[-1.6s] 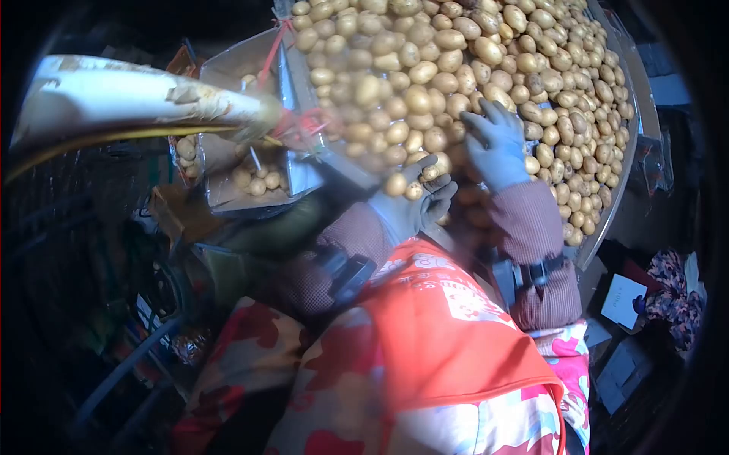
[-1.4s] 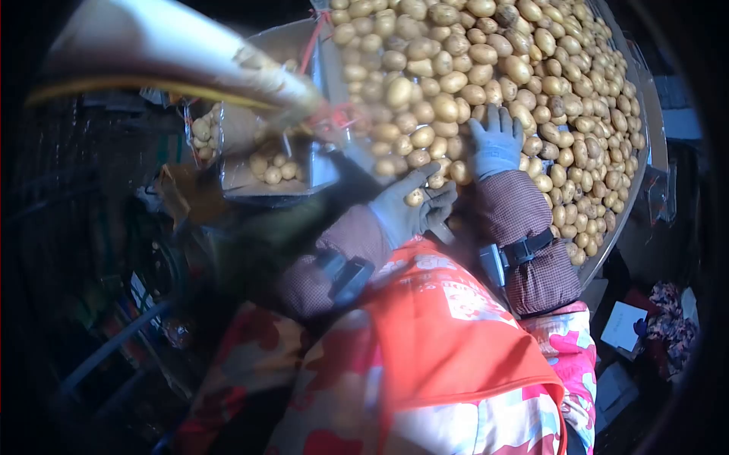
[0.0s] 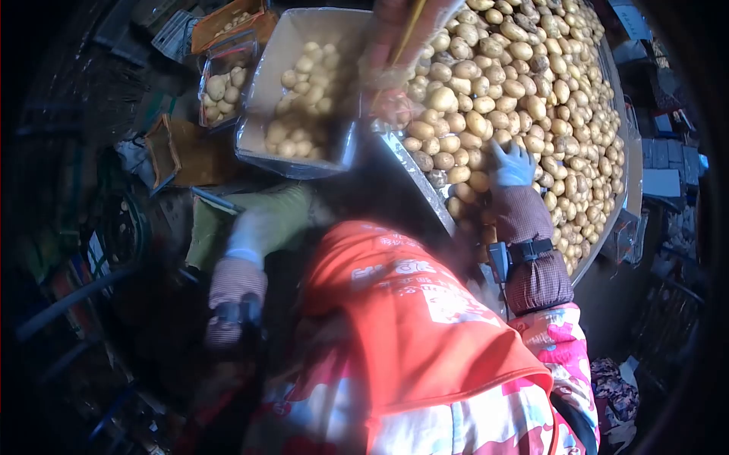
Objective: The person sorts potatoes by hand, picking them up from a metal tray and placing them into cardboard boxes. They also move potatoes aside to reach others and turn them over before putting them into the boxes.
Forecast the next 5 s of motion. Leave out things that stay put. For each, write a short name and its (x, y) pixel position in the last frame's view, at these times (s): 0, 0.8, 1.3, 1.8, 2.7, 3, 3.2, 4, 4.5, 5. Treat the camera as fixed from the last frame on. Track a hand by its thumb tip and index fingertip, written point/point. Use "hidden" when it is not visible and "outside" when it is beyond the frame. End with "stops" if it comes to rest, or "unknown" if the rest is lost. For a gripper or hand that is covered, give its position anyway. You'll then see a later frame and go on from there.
oblong pale potato: hidden hidden hidden hidden hidden hidden hidden hidden (575, 182) (510, 195)
left hand: (261, 211)/(269, 204) (449, 121)/(447, 109) (353, 184)/(361, 176) (215, 222)/(221, 218) (495, 226)/(485, 223) (523, 260)/(523, 246) (519, 246)/(514, 242) (493, 196)/(481, 201) (493, 190)/(482, 198) (516, 183)/(523, 193)
right hand: (493, 167)/(491, 143) (490, 151)/(494, 143) (449, 202)/(451, 174) (483, 220)/(495, 200) (461, 332)/(461, 335) (513, 327)/(523, 330) (565, 261)/(578, 260) (530, 270)/(536, 265) (569, 183)/(579, 174) (569, 153)/(574, 133)

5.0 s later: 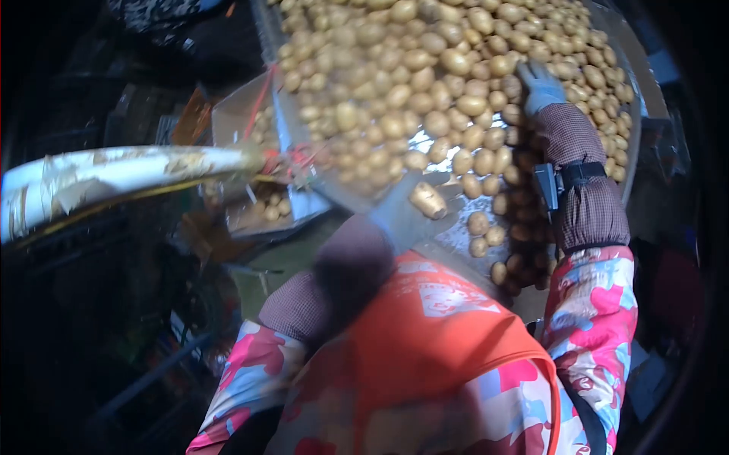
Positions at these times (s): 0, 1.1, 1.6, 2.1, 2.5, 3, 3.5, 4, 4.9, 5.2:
oblong pale potato: (428, 200) (277, 238) hidden hidden hidden hidden hidden hidden hidden hidden
pair of yellow potatoes: hidden hidden hidden hidden hidden hidden hidden (519, 180) (379, 225) (244, 212)
left hand: (427, 184)/(451, 186) (257, 233)/(277, 217) (213, 218)/(226, 209) (402, 207)/(416, 218) (410, 197)/(420, 212) (451, 188)/(456, 197) (429, 203)/(438, 212) (452, 208)/(455, 210) (391, 242)/(398, 223) (250, 218)/(259, 213)
right hand: (528, 92)/(519, 63) (442, 221)/(450, 191) (448, 223)/(455, 194) (501, 267)/(523, 253) (581, 205)/(594, 202) (523, 266)/(531, 251) (551, 172)/(560, 167) (514, 184)/(526, 166) (483, 198)/(489, 184) (467, 174)/(477, 154)

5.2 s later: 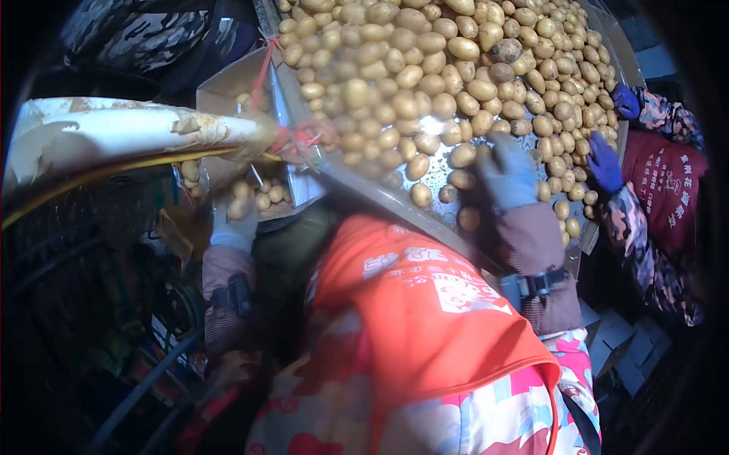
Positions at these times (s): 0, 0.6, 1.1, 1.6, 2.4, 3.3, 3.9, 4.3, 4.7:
smooth oval potato: (462, 179) (394, 196) (371, 208) (376, 216) hidden hidden hidden hidden hidden
dark blemished potato: (507, 50) (507, 50) (507, 50) (507, 50) (507, 50) (507, 50) (492, 66) (440, 170) (423, 208)
left hand: (246, 207)/(257, 201) (394, 170)/(417, 180) (397, 199)/(405, 181) (393, 218)/(408, 203) (228, 183)/(246, 178) (394, 152)/(409, 169) (395, 176)/(408, 172) (432, 145)/(446, 163) (414, 157)/(438, 200)
right hand: (485, 160)/(493, 141) (430, 119)/(437, 93) (425, 125)/(429, 113) (436, 169)/(447, 143) (574, 238)/(580, 237) (539, 111)/(551, 97) (487, 81)/(501, 49) (432, 188)/(442, 156) (421, 205)/(412, 173)

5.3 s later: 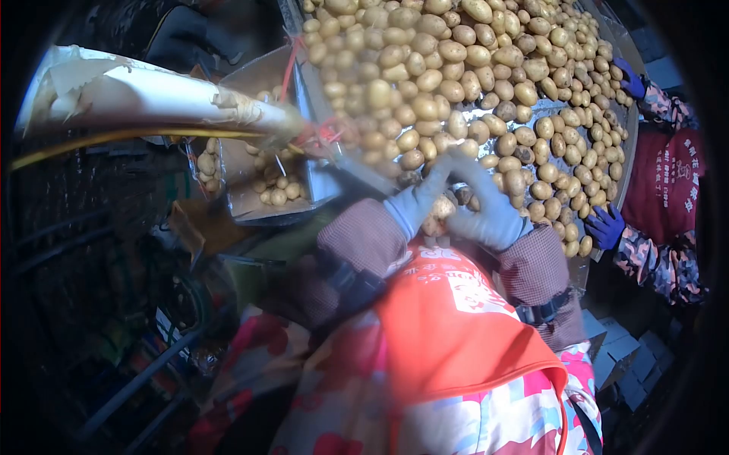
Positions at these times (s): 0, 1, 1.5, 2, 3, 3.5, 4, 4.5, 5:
dark blemished potato: (439, 213) (368, 200) hidden hidden hidden hidden hidden hidden hidden
left hand: (446, 166)/(463, 176) (364, 171)/(374, 182) (196, 195)/(202, 188) (394, 179)/(407, 196) (438, 172)/(441, 186) (475, 178)/(488, 194) (465, 196)/(462, 204) (436, 157)/(435, 160) (494, 166)/(484, 167)
right hand: (448, 213)/(441, 165) (463, 219)/(456, 192) (459, 215)/(451, 192) (509, 236)/(517, 219) (524, 167)/(524, 156) (489, 203)/(491, 183) (462, 227)/(474, 228) (551, 206)/(562, 182) (504, 235)/(513, 212)

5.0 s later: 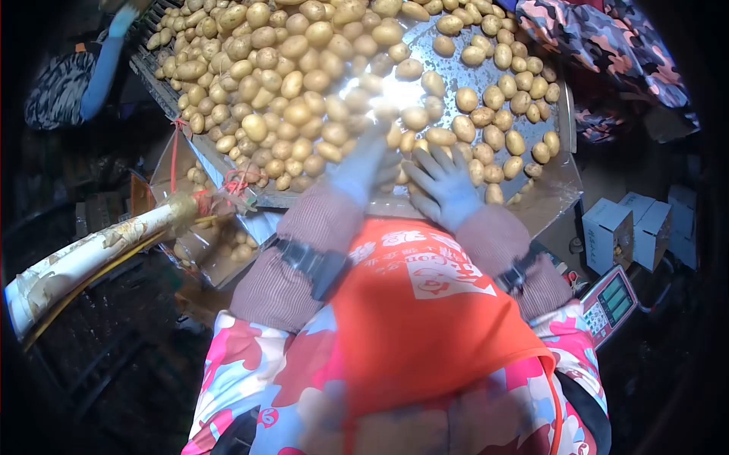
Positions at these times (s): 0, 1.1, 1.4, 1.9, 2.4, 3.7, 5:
pair of small brownish potatoes: hidden hidden hidden (321, 199) (281, 244) hidden hidden
left hand: (378, 124)/(380, 128) (408, 166)/(405, 168) (404, 175)/(397, 165) (302, 195)/(318, 180) (268, 230)/(275, 228) (346, 158)/(364, 171) (446, 180)/(453, 156)
right hand: (434, 183)/(426, 156) (523, 116)/(530, 108) (465, 109)/(479, 79) (380, 168)/(362, 146) (369, 166)/(363, 145) (535, 179)/(547, 164) (518, 131)/(523, 116)

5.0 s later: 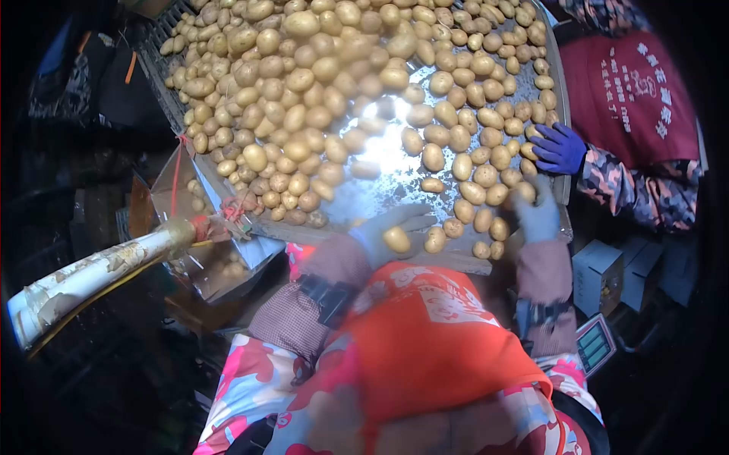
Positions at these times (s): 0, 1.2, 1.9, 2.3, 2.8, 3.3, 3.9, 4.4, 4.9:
handful of yellow potatoes: (396, 239) (327, 224) (328, 214) (320, 228) (225, 324) hidden hidden hidden hidden
left hand: (425, 241)/(436, 217) (303, 193)/(334, 186) (294, 194)/(327, 185) (281, 207)/(317, 194) (199, 311)/(210, 289) (232, 278)/(226, 261) (331, 197)/(353, 204) stops
right hand: (509, 192)/(517, 176) (409, 91)/(422, 68) (425, 77)/(432, 49) (317, 222)/(303, 189) (376, 212)/(359, 188) (394, 210)/(384, 184) (528, 173)/(538, 162) (425, 195)/(433, 170) (438, 225)/(443, 208)

